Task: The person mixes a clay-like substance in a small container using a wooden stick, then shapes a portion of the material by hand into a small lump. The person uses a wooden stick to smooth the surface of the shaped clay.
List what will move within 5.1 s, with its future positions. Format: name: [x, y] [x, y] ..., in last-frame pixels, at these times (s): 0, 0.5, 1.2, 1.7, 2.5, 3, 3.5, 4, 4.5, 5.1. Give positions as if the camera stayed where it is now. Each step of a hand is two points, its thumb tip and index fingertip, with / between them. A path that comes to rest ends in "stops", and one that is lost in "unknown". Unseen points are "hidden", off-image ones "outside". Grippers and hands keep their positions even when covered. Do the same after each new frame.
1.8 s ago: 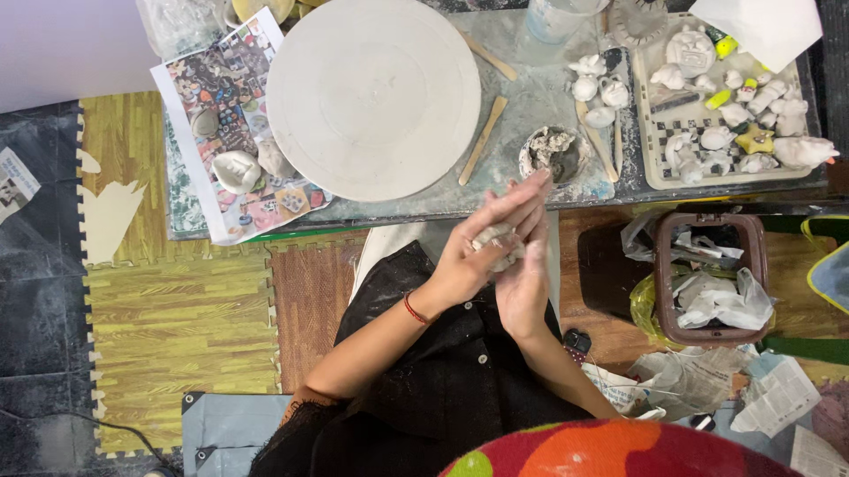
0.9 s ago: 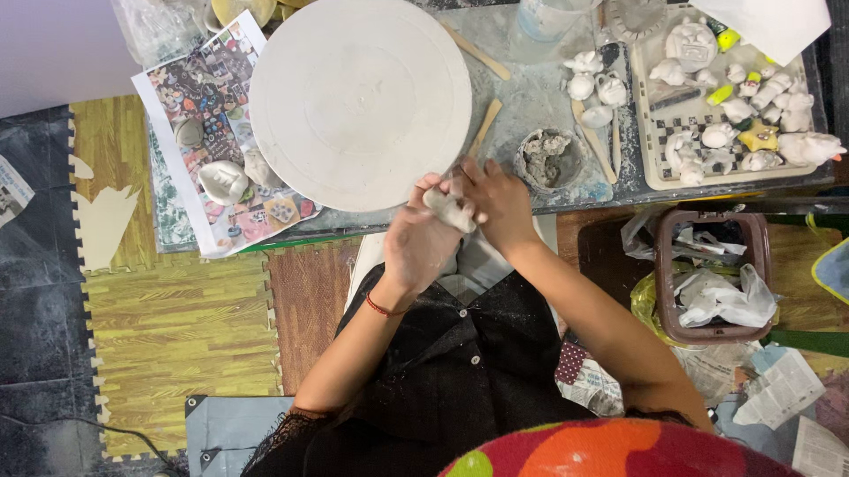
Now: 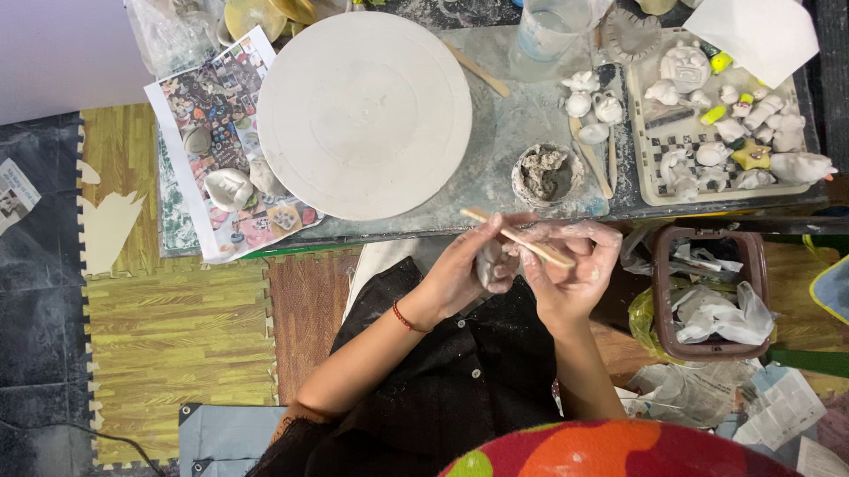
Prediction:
pale grey clay lump: [492, 265] [480, 237] [471, 234] [465, 232] hidden hidden hidden hidden hidden hidden
wooden modelling stick: [517, 238] [486, 203] [470, 204] [462, 197] [656, 223] [627, 279] [589, 233] [595, 217] [600, 230] [630, 229]
crumbly clump of wet clay: [541, 168] [541, 168] [541, 168] [541, 168] [541, 168] [541, 168] [541, 168] [522, 158] [528, 204] [535, 208]
left hand: [492, 219]/[523, 235] [459, 176]/[491, 161] [446, 179]/[470, 167] [427, 176]/[452, 150] [457, 222]/[459, 265] [542, 289]/[472, 200] [530, 282]/[521, 201] [527, 284]/[526, 202] [527, 282]/[526, 202] [528, 290]/[509, 190]
right hand: [530, 252]/[575, 228] [493, 271]/[505, 236] [567, 273]/[540, 239] [555, 262]/[550, 225] [739, 250]/[691, 246] [632, 290]/[636, 276] [584, 236]/[584, 232] [600, 213]/[595, 226] [617, 219]/[607, 225] [631, 235]/[638, 221]

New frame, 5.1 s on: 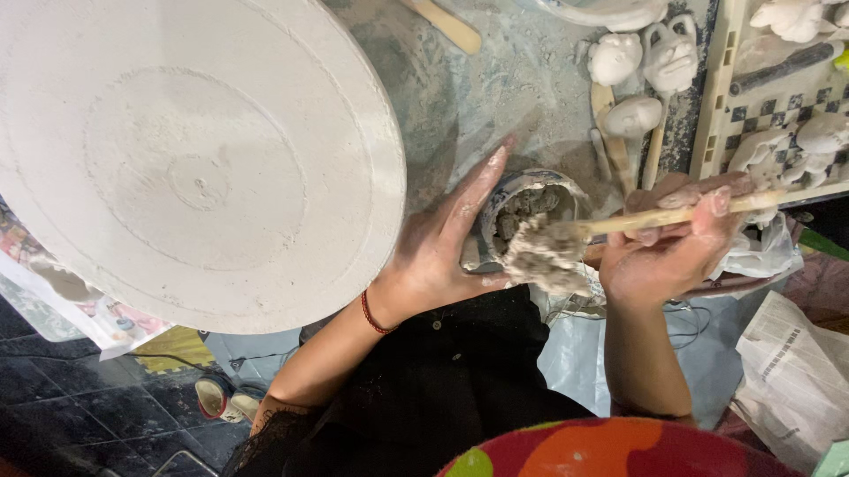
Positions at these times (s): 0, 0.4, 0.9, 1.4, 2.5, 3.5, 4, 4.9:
pale grey clay lump: hidden [424, 302] [431, 276] [434, 329] [513, 320] [517, 335] [512, 311] [502, 324]
wooden modelling stick: [690, 212] [694, 232] [697, 242] [649, 244] stops
crumbly clump of wet clay: [547, 254] [603, 266] [574, 237] [546, 196] stops
left hand: [524, 291]/[501, 160] [467, 290]/[450, 302] [419, 240]/[436, 279] [429, 312]/[448, 247] [511, 340]/[506, 306] [487, 418]/[470, 317] [503, 354]/[497, 306] [475, 344]/[527, 287]
right hand: [687, 217]/[704, 190] [742, 228]/[722, 238] [741, 246]/[708, 233] [661, 249]/[620, 230] [527, 361]/[505, 313] [504, 337]/[498, 313] [505, 320]/[502, 304] [543, 344]/[547, 330]

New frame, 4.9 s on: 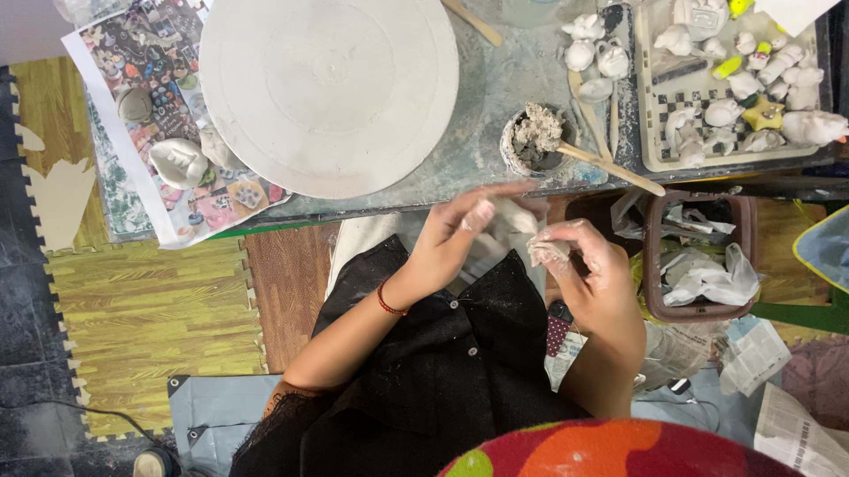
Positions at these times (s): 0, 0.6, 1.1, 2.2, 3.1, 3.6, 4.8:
pale grey clay lump: [512, 216] [520, 203] [513, 213] [506, 220] [372, 141] [264, 165] [264, 165]
left hand: [494, 206]/[529, 196] [501, 215]/[517, 189] [504, 221]/[501, 206] [510, 215]/[512, 187] [380, 129]/[379, 97] [349, 133]/[353, 44] [425, 78]/outside
right hand: [543, 250]/[546, 237] [514, 214]/[577, 172] [523, 240]/[555, 168] [526, 212]/[525, 192] [450, 153]/[442, 99] [443, 140]/[440, 45] [452, 91]/[471, 10]

